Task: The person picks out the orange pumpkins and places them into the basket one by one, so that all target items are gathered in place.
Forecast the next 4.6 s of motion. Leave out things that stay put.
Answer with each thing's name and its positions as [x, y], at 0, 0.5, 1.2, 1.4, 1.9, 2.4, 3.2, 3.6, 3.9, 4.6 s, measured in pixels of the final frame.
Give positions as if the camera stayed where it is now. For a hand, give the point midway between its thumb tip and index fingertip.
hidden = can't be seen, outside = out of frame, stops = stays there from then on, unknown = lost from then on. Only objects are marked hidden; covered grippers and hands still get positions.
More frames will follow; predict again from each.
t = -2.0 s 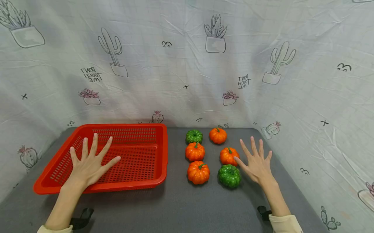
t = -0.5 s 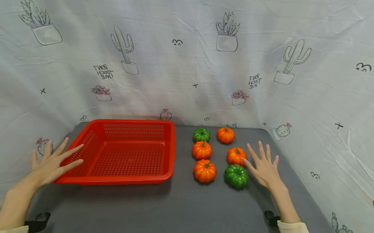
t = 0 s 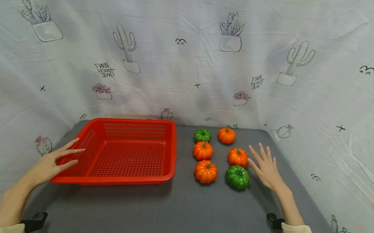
left hand: [77, 156] [75, 159] [71, 161] stops
right hand: [249, 154] [255, 154] [253, 168] [252, 170] [248, 172] [254, 166] [248, 153] [241, 152] [234, 153] [231, 157]

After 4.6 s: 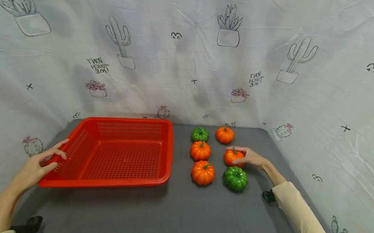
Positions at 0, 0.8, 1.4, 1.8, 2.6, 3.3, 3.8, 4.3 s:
orange pumpkin: [234, 158] [243, 145] [236, 136] [227, 134] [197, 126] [170, 119] [152, 116] [132, 116]
right hand: [229, 157] [237, 141] [228, 130] [219, 129] [189, 121] [161, 115] [142, 112] [122, 112]

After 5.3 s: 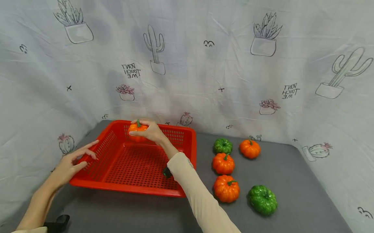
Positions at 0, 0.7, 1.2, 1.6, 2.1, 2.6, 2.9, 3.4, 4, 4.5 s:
orange pumpkin: [138, 132] [132, 139] [131, 142] [130, 141] [130, 143] [130, 146] stops
right hand: [128, 129] [121, 137] [120, 140] [120, 140] [121, 140] [120, 144] stops

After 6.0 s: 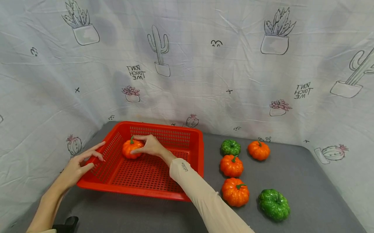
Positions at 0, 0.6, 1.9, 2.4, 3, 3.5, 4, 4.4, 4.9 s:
left hand: [97, 162] [97, 162] [93, 171] stops
right hand: [129, 146] [131, 143] [181, 119] [220, 135] [251, 154] [270, 149] [267, 145] [260, 146] [256, 149]

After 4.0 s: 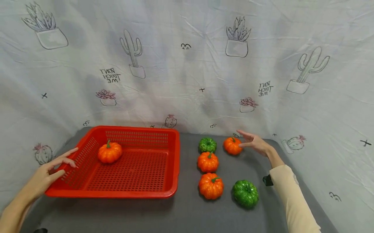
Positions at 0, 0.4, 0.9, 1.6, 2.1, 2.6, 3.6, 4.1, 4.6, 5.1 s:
orange pumpkin: [233, 146] [233, 146] [232, 146] [237, 144] [239, 140] [242, 136] [216, 129] [193, 124] [173, 125] [156, 135]
right hand: [238, 140] [232, 141] [229, 144] [232, 140] [235, 137] [236, 132] [210, 125] [187, 120] [165, 122] [148, 130]

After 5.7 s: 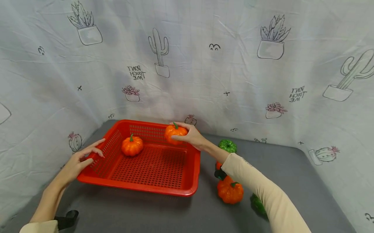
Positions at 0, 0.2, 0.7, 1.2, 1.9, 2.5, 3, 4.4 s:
orange pumpkin: [176, 134] [176, 134] [172, 133] [165, 138] [161, 142] [160, 146] [161, 148] [162, 151]
right hand: [170, 130] [169, 130] [166, 129] [157, 135] [156, 139] [154, 144] [154, 146] [156, 150]

